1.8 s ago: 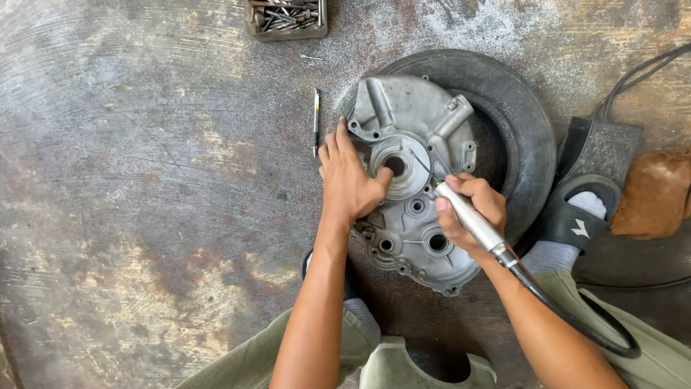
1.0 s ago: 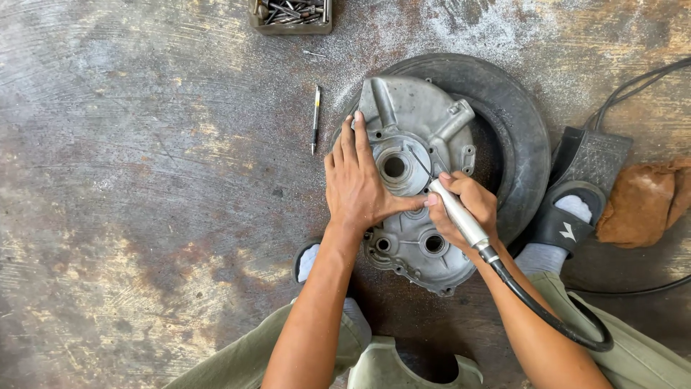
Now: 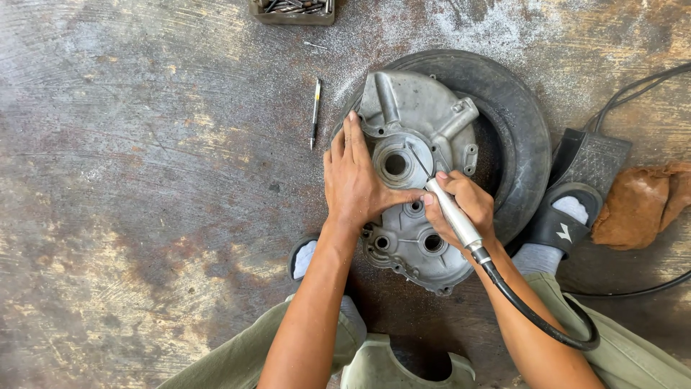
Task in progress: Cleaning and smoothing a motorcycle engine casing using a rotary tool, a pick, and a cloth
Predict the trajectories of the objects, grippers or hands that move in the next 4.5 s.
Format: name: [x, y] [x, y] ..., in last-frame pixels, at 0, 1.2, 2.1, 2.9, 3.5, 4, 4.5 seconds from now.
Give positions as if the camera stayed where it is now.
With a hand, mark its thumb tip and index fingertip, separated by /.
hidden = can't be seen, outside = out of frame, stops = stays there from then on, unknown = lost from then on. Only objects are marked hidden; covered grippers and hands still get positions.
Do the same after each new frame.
grey metal engine casing: [415, 184] [418, 179] [414, 180] [413, 165] stops
silver rotary tool handpiece with flexible shaft: [453, 214] [491, 222] [514, 217] [429, 221] [432, 216] stops
left hand: [427, 201]/[350, 115] [401, 155]/[372, 94] [403, 143]/[360, 122] [354, 132]/[343, 129] [349, 136]/[345, 135] [351, 136]/[345, 137] [350, 136]/[345, 141]
right hand: [428, 192]/[439, 187] [468, 196]/[477, 181] [497, 189]/[499, 174] [406, 203]/[416, 190] [408, 198]/[417, 187] stops

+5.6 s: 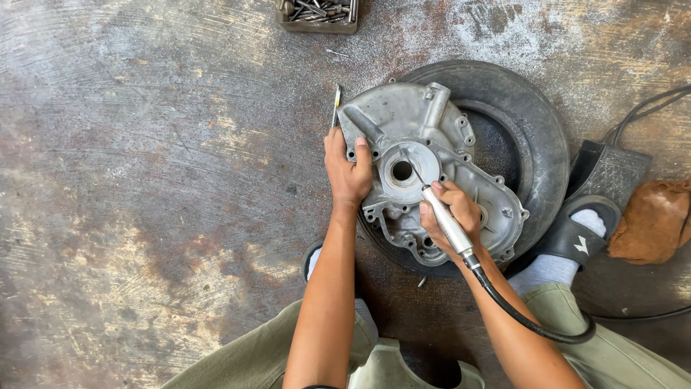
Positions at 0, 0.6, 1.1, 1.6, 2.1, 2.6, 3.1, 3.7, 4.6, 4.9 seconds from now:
silver rotary tool handpiece with flexible shaft: [447, 220] [447, 219] [459, 227] [452, 216] [453, 215] [452, 215] [454, 215] [451, 215] [505, 176] [501, 160]
left hand: [364, 141]/[358, 144] [364, 140]/[358, 144] [363, 142]/[358, 144] [363, 141]/[357, 145] [364, 142]/[358, 145] [363, 142]/[357, 144] [363, 142]/[357, 145] [362, 139]/[357, 142] [362, 127]/[345, 118] [363, 118]/[331, 107]
right hand: [425, 202]/[434, 192] [425, 201]/[434, 191] [438, 206]/[447, 195] [431, 197]/[441, 189] [430, 196]/[440, 188] [431, 197]/[440, 189] [430, 197]/[442, 190] [428, 196]/[439, 188] [490, 150]/[514, 130] [488, 139]/[509, 118]

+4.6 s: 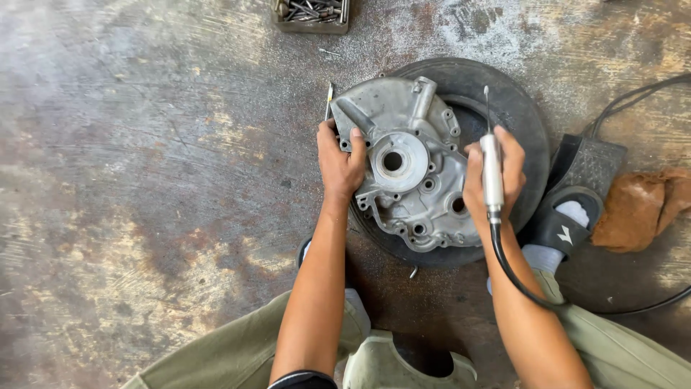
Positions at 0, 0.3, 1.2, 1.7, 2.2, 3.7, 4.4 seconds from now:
grey metal engine casing: [410, 165] [415, 163] [416, 156] [411, 147] [413, 149] [406, 190] [424, 188]
silver rotary tool handpiece with flexible shaft: [492, 173] [498, 165] [503, 162] [503, 156] [583, 187] [574, 226] [574, 226]
brown cloth: [639, 210] [639, 210] [639, 210] [639, 210] [639, 210] [665, 216] [484, 212]
left hand: [358, 132]/[342, 124] [358, 123]/[329, 113] [391, 140]/[387, 125] [343, 125]/[340, 123] [355, 108]/[344, 107] [558, 233]/[554, 210] [364, 106]/[330, 94]
right hand: [477, 148]/[498, 128] [475, 139]/[493, 119] [475, 137]/[493, 117] [484, 127]/[498, 110] [561, 134]/[573, 118] [634, 208]/[633, 216] [471, 186]/[489, 174]

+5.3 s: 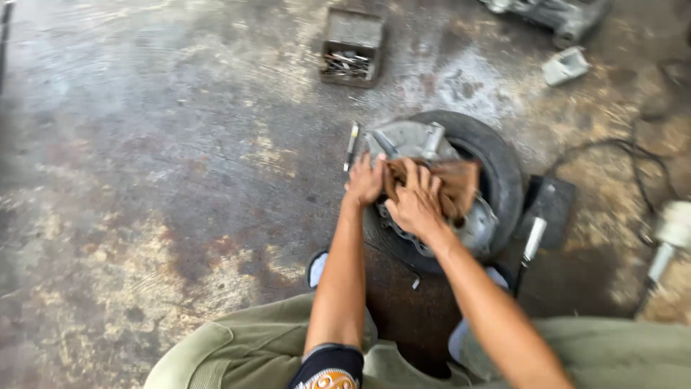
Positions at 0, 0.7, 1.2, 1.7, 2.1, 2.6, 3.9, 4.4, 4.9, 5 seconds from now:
grey metal engine casing: [423, 186] [432, 197] [501, 94] [433, 159] [447, 175] [457, 188] [409, 209] [415, 200] [417, 205] [418, 205]
brown cloth: [443, 186] [499, 201] [672, 111] [517, 128] [520, 154] [530, 179] [406, 230] [400, 227] [424, 202] [461, 176]
left hand: [383, 152]/[370, 152] [376, 169]/[372, 171] [380, 82]/[402, 61] [356, 149]/[357, 148] [388, 168]/[394, 187] [432, 175]/[402, 176] [341, 184]/[323, 214] [345, 179]/[342, 177] [360, 176]/[346, 177] [366, 176]/[347, 177]
right hand: [387, 202]/[398, 190] [515, 171]/[502, 172] outside [502, 128]/[516, 125] [503, 162]/[511, 152] [525, 155]/[521, 155] [413, 237]/[416, 235] [409, 235]/[407, 236] [429, 207]/[433, 207] [453, 194]/[460, 190]

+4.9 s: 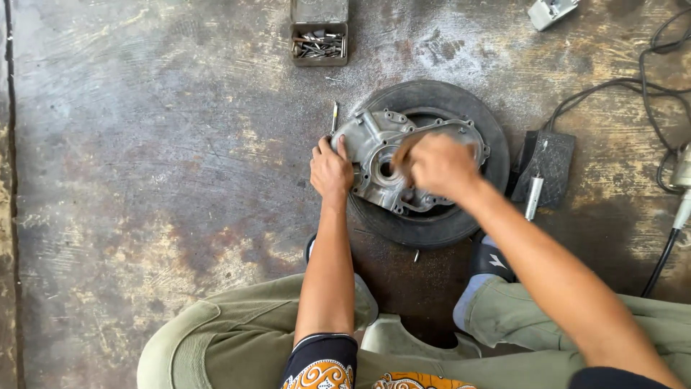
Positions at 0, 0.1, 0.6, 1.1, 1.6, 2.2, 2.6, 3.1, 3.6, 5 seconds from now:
grey metal engine casing: [402, 160] [403, 159] [404, 157] [405, 157] [407, 156] [407, 156] [408, 155] [407, 155] [406, 155] [425, 177]
brown cloth: [410, 157] [444, 125] [433, 182] [434, 171] [432, 140] [420, 139] [412, 158] [417, 141] [414, 153] [485, 191]
left hand: [340, 138]/[329, 142] [346, 137]/[330, 141] [347, 134]/[333, 140] [347, 135]/[333, 140] [346, 132]/[334, 139] [346, 133]/[334, 139] [348, 131]/[335, 137] [346, 133]/[334, 138] [344, 133]/[333, 139] [374, 119]/[359, 118]
right hand: [415, 160]/[418, 159] [436, 143]/[443, 139] [422, 165]/[430, 165] [442, 149]/[435, 160] [427, 147]/[431, 134] [422, 165]/[430, 167] [404, 196]/[405, 193] [417, 167]/[413, 161] [416, 194]/[420, 192] [481, 175]/[504, 161]

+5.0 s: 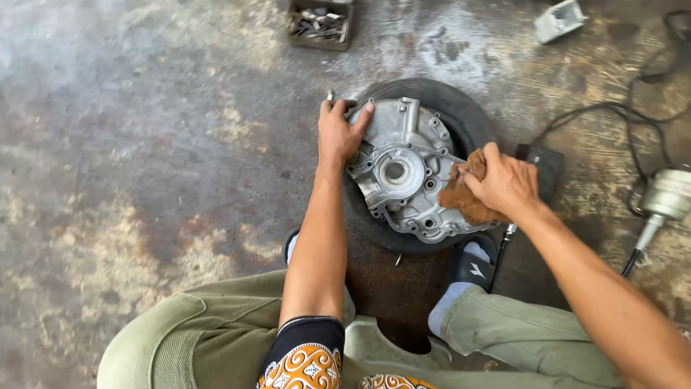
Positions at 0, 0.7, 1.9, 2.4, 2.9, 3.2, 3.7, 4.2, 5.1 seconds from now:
grey metal engine casing: [415, 173] [422, 169] [436, 137] [433, 133] [429, 129] [430, 128] [430, 126] [430, 125] [422, 151]
brown cloth: [469, 191] [465, 201] [479, 170] [477, 168] [468, 171] [470, 170] [469, 168] [471, 166] [478, 168]
left hand: [371, 108]/[355, 106] [373, 125]/[359, 109] [389, 117]/[371, 84] [385, 116]/[370, 81] [395, 119]/[363, 73] [400, 116]/[364, 71] [395, 118]/[363, 69] [389, 127]/[363, 70] [382, 143]/[342, 112]
right hand: [467, 175]/[489, 164] [465, 186]/[491, 183] [481, 151]/[505, 152] [479, 148]/[501, 148] [472, 152]/[495, 153] [474, 151]/[495, 153] [476, 146]/[496, 152] [479, 143]/[499, 148] [473, 151]/[490, 148]

